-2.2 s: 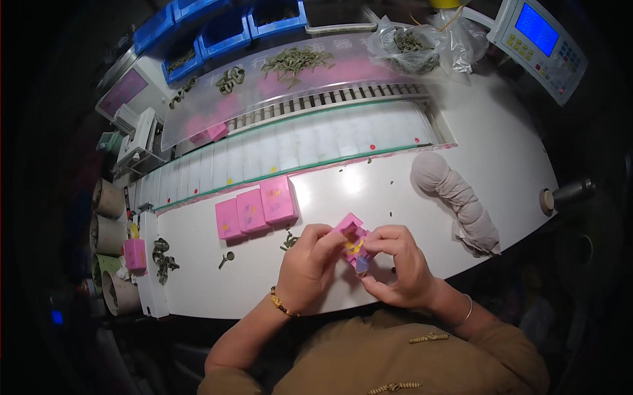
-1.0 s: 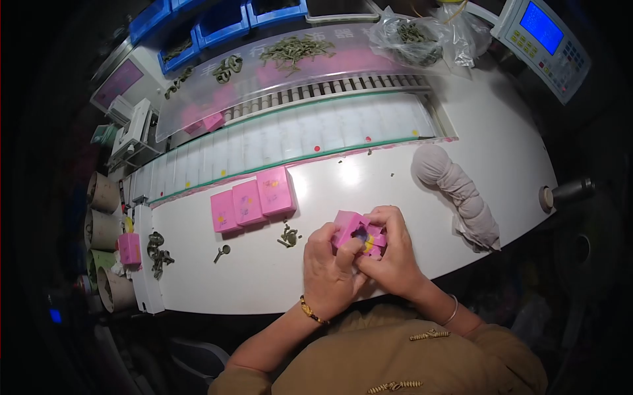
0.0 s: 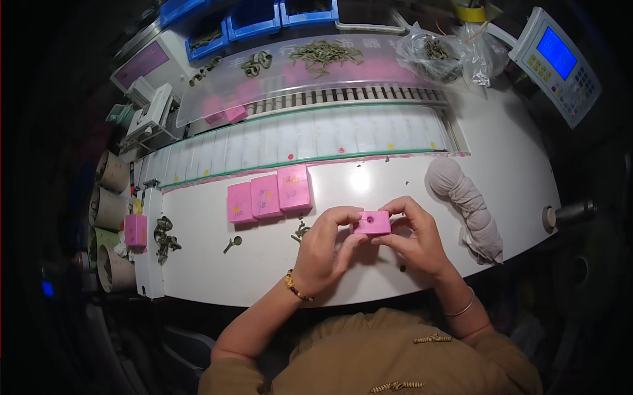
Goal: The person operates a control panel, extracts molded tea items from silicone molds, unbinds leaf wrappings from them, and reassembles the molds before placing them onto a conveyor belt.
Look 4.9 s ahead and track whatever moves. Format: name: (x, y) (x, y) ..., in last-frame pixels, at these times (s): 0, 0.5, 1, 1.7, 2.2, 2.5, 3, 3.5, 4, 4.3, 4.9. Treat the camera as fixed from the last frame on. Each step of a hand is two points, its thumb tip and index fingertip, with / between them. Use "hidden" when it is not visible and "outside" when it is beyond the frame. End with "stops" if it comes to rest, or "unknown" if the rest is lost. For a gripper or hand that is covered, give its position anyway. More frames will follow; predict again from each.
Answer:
pink silicone mold: (371, 223) (390, 210) (288, 159) (209, 140) (200, 141) (176, 150) (178, 148) (301, 206) (372, 254) stops
left hand: (361, 238)/(357, 215) (386, 244)/(376, 216) (297, 176)/(279, 164) (218, 147)/(204, 143) (222, 153)/(201, 140) (240, 178)/(223, 157) (182, 149)/(170, 141) (287, 226)/(277, 193) (356, 271)/(362, 243) (354, 270)/(362, 239) (355, 272)/(364, 238)
right hand: (375, 240)/(383, 212) (406, 216)/(407, 198) (414, 214)/(414, 198) (479, 178)/(478, 167) (544, 152)/(545, 142) (558, 142)/(559, 137) (560, 131)/(567, 129) (544, 107)/(552, 101) (551, 106)/(558, 100) (552, 106)/(558, 101) (558, 110)/(563, 107)

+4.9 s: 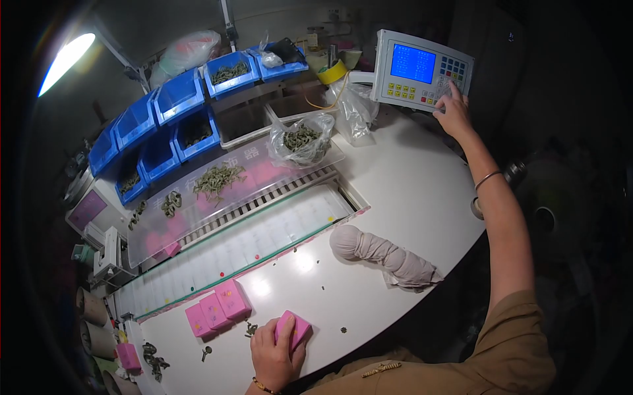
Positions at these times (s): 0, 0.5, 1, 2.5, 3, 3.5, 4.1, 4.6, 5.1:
pink silicone mold: (292, 330) (292, 330) (292, 330) hidden (292, 332) (284, 333) (153, 287) (139, 291) (110, 327)
right hand: (436, 114)/(440, 108) (434, 112)/(439, 108) (433, 114)/(436, 110) (430, 120)/(435, 117) (428, 120)/(432, 118) (438, 129)/(438, 116) (352, 308)/(329, 281) (314, 322)/(292, 273) (286, 362)/(256, 323)

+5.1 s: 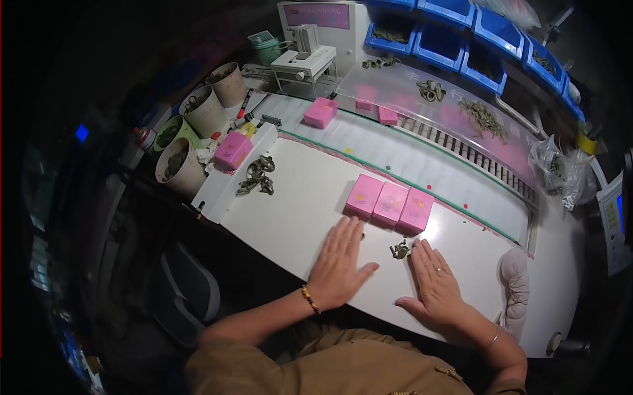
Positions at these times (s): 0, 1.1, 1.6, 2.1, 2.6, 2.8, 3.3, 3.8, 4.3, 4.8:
pink silicone mold: (415, 211) (415, 211) (415, 211) (415, 211) (415, 211) (415, 211) (439, 232) (446, 279) (447, 271) (444, 279)
left hand: (371, 262)/(357, 221) (254, 246)/(278, 240) (246, 244)/(270, 241) (232, 269)/(256, 263) (220, 269)/(211, 258) (250, 267)/(221, 244) (423, 258)/(431, 214) (432, 292)/(451, 266) (430, 262)/(445, 256) (433, 299)/(456, 264)
right hand: (399, 301)/(417, 251) (326, 271)/(323, 229) (306, 277)/(302, 236) (281, 300)/(267, 277) (327, 291)/(310, 265) (402, 244)/(415, 200) (436, 250)/(446, 218) (450, 298)/(459, 276) (448, 296)/(452, 278) (431, 326)/(432, 315)

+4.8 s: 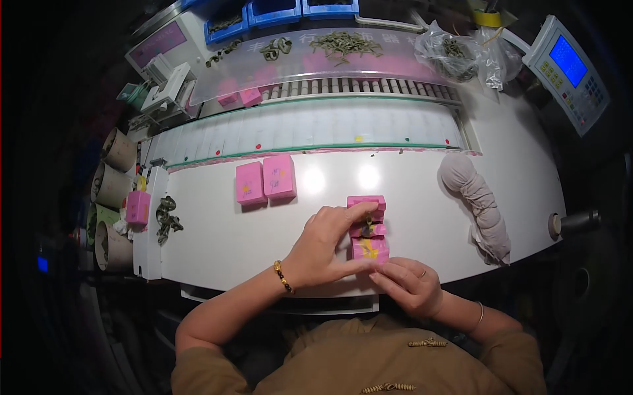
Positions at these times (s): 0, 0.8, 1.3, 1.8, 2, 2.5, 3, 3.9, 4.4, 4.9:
pink silicone mold: (368, 229) (363, 218) (370, 225) (369, 222) (369, 221) (368, 221) (369, 222) (380, 245) stops
purple and pink core half: hidden hidden (391, 177) (381, 165) (381, 165) (381, 165) (381, 165) (387, 167) (385, 170) (383, 173)
purple and pink core half: hidden hidden hidden hidden hidden hidden hidden (360, 178) (359, 173) (350, 198)
dark green molded ring: (368, 229) (378, 220) (389, 169) (380, 173) (380, 173) (380, 173) (380, 173) (376, 170) (380, 174) (366, 184)
grey cloth powder bag: (478, 204) (478, 204) (478, 204) (478, 204) (470, 201) (413, 222) (437, 207) (469, 195) stops
left hand: (367, 256)/(371, 208) (370, 261)/(367, 195) (377, 263)/(375, 192) (371, 261)/(372, 189) (373, 260)/(377, 184) (368, 257)/(370, 186) (373, 260)/(375, 192) (370, 184)/(366, 168) (363, 176)/(370, 161) (376, 190)/(376, 170)
right hand: (385, 283)/(376, 273) (364, 224)/(379, 184) (393, 187)/(398, 170) (440, 192)/(448, 154) (463, 199)/(457, 157) (399, 234)/(365, 220) (428, 222)/(400, 206) (381, 181)/(376, 158) (394, 161)/(389, 165) (379, 171)/(385, 179)

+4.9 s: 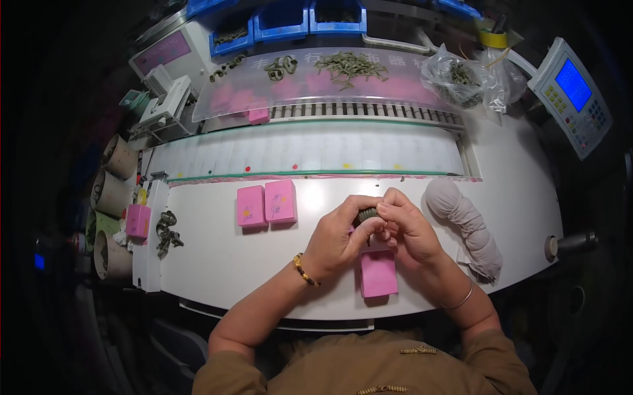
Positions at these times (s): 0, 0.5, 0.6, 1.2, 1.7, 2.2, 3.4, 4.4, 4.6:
purple and pink core half: (384, 205) (382, 209) (381, 210) (381, 213) (384, 228) hidden hidden (399, 182) (399, 183)
dark green molded ring: (367, 215) (367, 209) (367, 209) (349, 201) (365, 207) (380, 204) (382, 202) hidden hidden
short green stem: hidden (370, 235) (370, 235) hidden hidden hidden (384, 226) stops
left hand: (377, 223)/(377, 203) (370, 209)/(378, 199) (365, 207)/(377, 199) (332, 189)/(359, 190) (375, 217)/(365, 195) (372, 223)/(366, 217) (382, 236)/(374, 184) (79, 215)/(83, 216) (72, 213)/(78, 215)
right hand: (380, 205)/(386, 212) (389, 204)/(397, 210) (388, 205)/(397, 211) (391, 225)/(403, 216) (389, 204)/(380, 214) (393, 200)/(385, 209) (389, 206)/(389, 208) (403, 188)/(390, 170) (405, 186)/(388, 171)

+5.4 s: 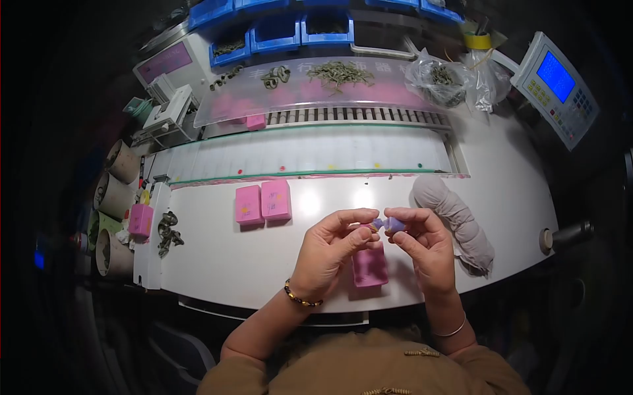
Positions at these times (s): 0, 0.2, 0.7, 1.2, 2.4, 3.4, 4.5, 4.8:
pink silicone mold: (370, 265) (370, 265) (370, 265) (370, 265) (370, 265) (370, 265) (358, 247) (355, 243)
purple and pink core half: (395, 225) (386, 232) (380, 243) (378, 242) (445, 203) (447, 200) (372, 262) (370, 265)
purple and pink core half: (375, 225) (375, 232) (370, 244) (369, 244) hidden (454, 190) (372, 250) (371, 253)
left hand: (362, 231)/(369, 214) (363, 238)/(365, 222) (362, 254)/(357, 235) (368, 254)/(364, 234) (337, 253)/(330, 228) (336, 261)/(333, 244) (355, 268)/(343, 243) (346, 254)/(349, 240)
right hand: (394, 237)/(396, 216) (393, 241)/(394, 225) (387, 254)/(393, 242) (384, 253)/(387, 230) (441, 212)/(450, 193) (447, 208)/(456, 191) (372, 282)/(377, 238) (370, 281)/(373, 239)

